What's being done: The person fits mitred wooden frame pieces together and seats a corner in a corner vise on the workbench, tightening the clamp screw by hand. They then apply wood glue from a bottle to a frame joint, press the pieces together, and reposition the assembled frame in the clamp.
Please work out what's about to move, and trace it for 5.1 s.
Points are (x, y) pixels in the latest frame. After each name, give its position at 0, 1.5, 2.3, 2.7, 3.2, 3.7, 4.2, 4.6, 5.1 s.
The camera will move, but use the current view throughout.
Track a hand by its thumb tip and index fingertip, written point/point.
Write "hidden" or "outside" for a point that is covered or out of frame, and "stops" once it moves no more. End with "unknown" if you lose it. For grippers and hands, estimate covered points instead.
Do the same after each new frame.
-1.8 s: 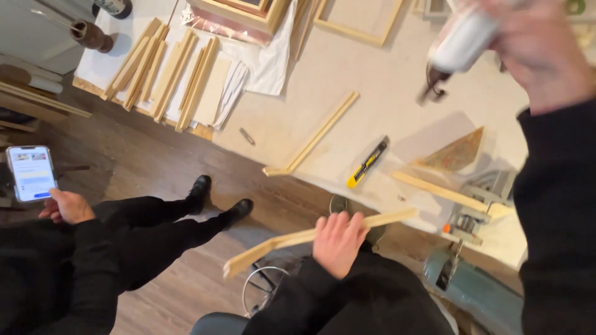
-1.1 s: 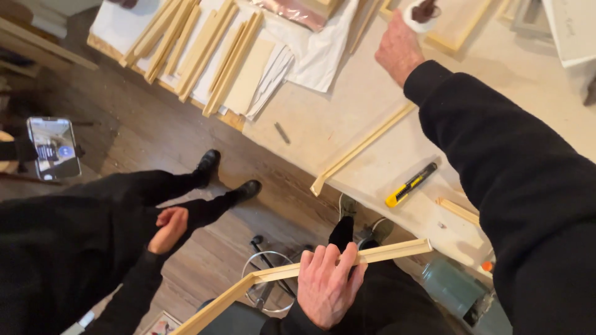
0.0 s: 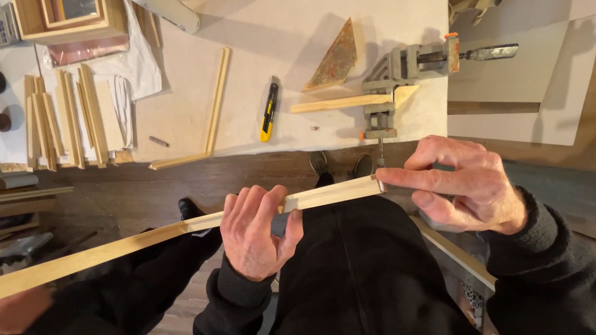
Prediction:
L-shaped wooden frame half: (244, 215) (247, 221) (250, 219) (252, 218) (251, 219) (252, 217) (250, 215) (254, 185) (140, 134)
left hand: (298, 206)/(283, 195) (302, 212)/(288, 200) (305, 213)/(290, 199) (306, 212)/(291, 199) (307, 211)/(293, 199) (309, 211)/(293, 198) (309, 208)/(296, 194) (282, 191)/(301, 171) (75, 121)/(149, 115)
right hand: (412, 190)/(388, 173) (423, 191)/(403, 177) (434, 202)/(412, 186) (426, 186)/(406, 177) (444, 197)/(422, 186) (429, 190)/(403, 174) (452, 183)/(439, 176) (424, 101)/(421, 61) (389, 134)/(405, 60)

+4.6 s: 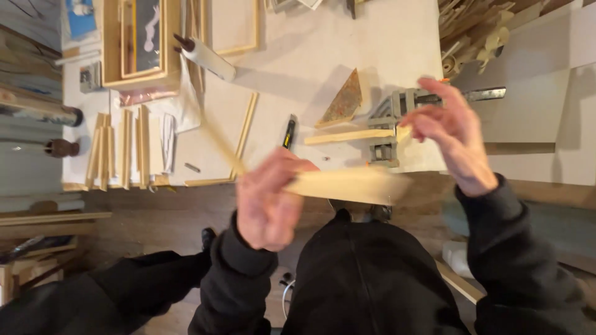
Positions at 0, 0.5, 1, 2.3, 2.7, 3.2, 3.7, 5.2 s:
L-shaped wooden frame half: (265, 177) (182, 129) (228, 193) (216, 185) (217, 189) (215, 186) (215, 185) (220, 171)
left hand: (289, 183)/(307, 169) (132, 117)/(187, 115) (345, 185)/(358, 149) (328, 209)/(352, 176) (327, 210)/(352, 176) (328, 209)/(353, 176) (329, 208)/(353, 175) (341, 203)/(368, 184)
right hand: (424, 116)/(422, 82) (391, 144)/(408, 81) (362, 180)/(392, 120) (404, 193)/(391, 180) (410, 199)/(392, 187) (404, 200)/(386, 187) (410, 197)/(390, 186) (408, 156)/(389, 133)

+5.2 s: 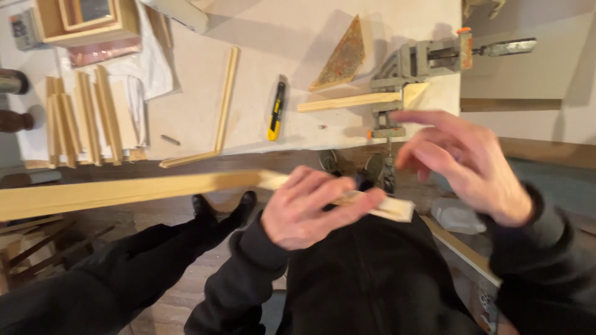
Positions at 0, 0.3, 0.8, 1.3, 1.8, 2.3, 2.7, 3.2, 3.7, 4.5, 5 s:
L-shaped wooden frame half: (196, 184) (228, 150) (319, 48) outside outside (418, 43) stops
L-shaped wooden frame half: (224, 110) (224, 110) (224, 110) (245, 92) (223, 113) (237, 158) (243, 185) (243, 194) stops
left hand: (345, 201)/(377, 182) (394, 204)/(424, 206) (331, 135)/(334, 113) (255, 84)/(244, 70) (262, 103)/(258, 84) (302, 169)/(314, 139) (305, 188)/(319, 159) (302, 194)/(318, 167) (303, 194)/(319, 166) (306, 199)/(322, 170) (306, 198)/(323, 168)
right hand: (423, 145)/(401, 116) (350, 142)/(342, 103) (397, 51)/outside (457, 0)/outside (440, 4)/outside (397, 155)/(376, 139) (401, 175)/(382, 162) (410, 180)/(394, 169) (411, 191)/(390, 183) (405, 179)/(388, 168) (408, 180)/(388, 170)

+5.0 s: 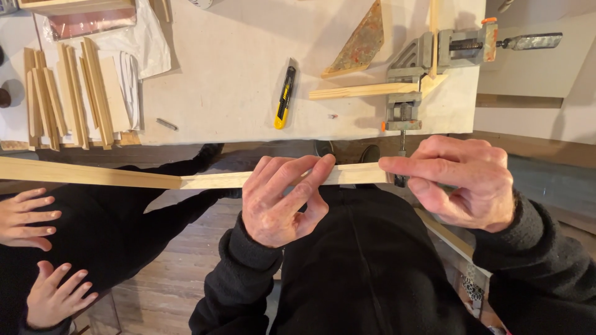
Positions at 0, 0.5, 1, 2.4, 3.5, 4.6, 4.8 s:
L-shaped wooden frame half: (244, 180) (245, 179) (244, 178) (187, 155) (212, 162) (208, 154) (210, 153)
left hand: (307, 189)/(327, 158) (306, 191)/(326, 159) (309, 191)/(329, 157) (80, 151)/(104, 124) (337, 183)/(382, 151) (338, 188)/(379, 154) (338, 188)/(379, 153)
right hand: (415, 172)/(394, 161) (418, 177)/(399, 164) (422, 185)/(401, 178) (383, 126)/(397, 62) (453, 169)/(438, 154) (451, 170)/(433, 153) (447, 181)/(434, 167)

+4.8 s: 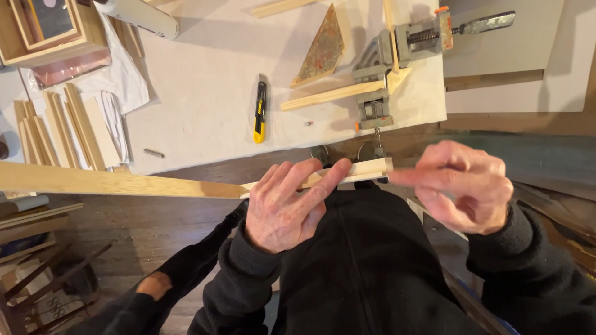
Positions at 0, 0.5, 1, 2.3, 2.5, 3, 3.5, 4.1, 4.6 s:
L-shaped wooden frame half: (177, 187) (176, 188) (175, 187) (176, 185) (193, 190) (214, 202) (304, 129) (329, 114) (336, 114)
yellow and black utility knife: (260, 110) (260, 110) (260, 110) (260, 110) (260, 110) (260, 110) (260, 110) (260, 110) (252, 128)
left hand: (315, 200)/(346, 163) (314, 201)/(344, 163) (313, 200)/(345, 163) (305, 191)/(336, 156) (303, 182)/(324, 156) (307, 185)/(326, 164) (198, 149)/(174, 86) (233, 70)/(246, 44) (262, 140)/(247, 123)
right hand: (421, 180)/(404, 169) (426, 176)/(407, 166) (421, 175)/(401, 167) (477, 154)/(456, 142) (457, 147)/(448, 150) (416, 150)/(395, 146) (424, 157)/(445, 120) (374, 96)/(368, 75) (378, 104)/(366, 83)

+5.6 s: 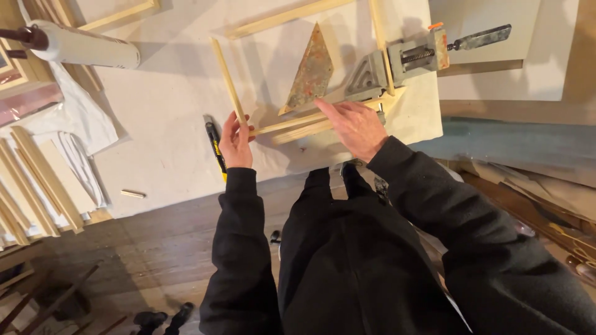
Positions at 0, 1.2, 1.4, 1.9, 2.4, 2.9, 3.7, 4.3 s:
L-shaped wooden frame half: (312, 8) (312, 8) (312, 8) (312, 8) outside outside (303, 1) (303, 1)
L-shaped wooden frame half: (300, 121) (329, 114) (329, 114) (329, 114) (329, 114) (329, 114) (318, 111) (312, 116)
paint-stained triangular board: (310, 73) (310, 73) (310, 73) (333, 68) (368, 59) (385, 61) (380, 76) (378, 84)
left hand: (244, 125)/(236, 111) (273, 215)/(291, 115) (295, 200)/(324, 108) (322, 85)/(309, 59) (346, 76)/(346, 44) (360, 78)/(364, 46) (334, 138)/(329, 101) (320, 134)/(331, 111)
right hand: (336, 121)/(318, 98) (352, 254)/(341, 176) (373, 261)/(362, 180) (422, 63)/(432, 20) (396, 37)/outside (388, 41)/outside (388, 94)/(362, 60) (391, 98)/(358, 69)

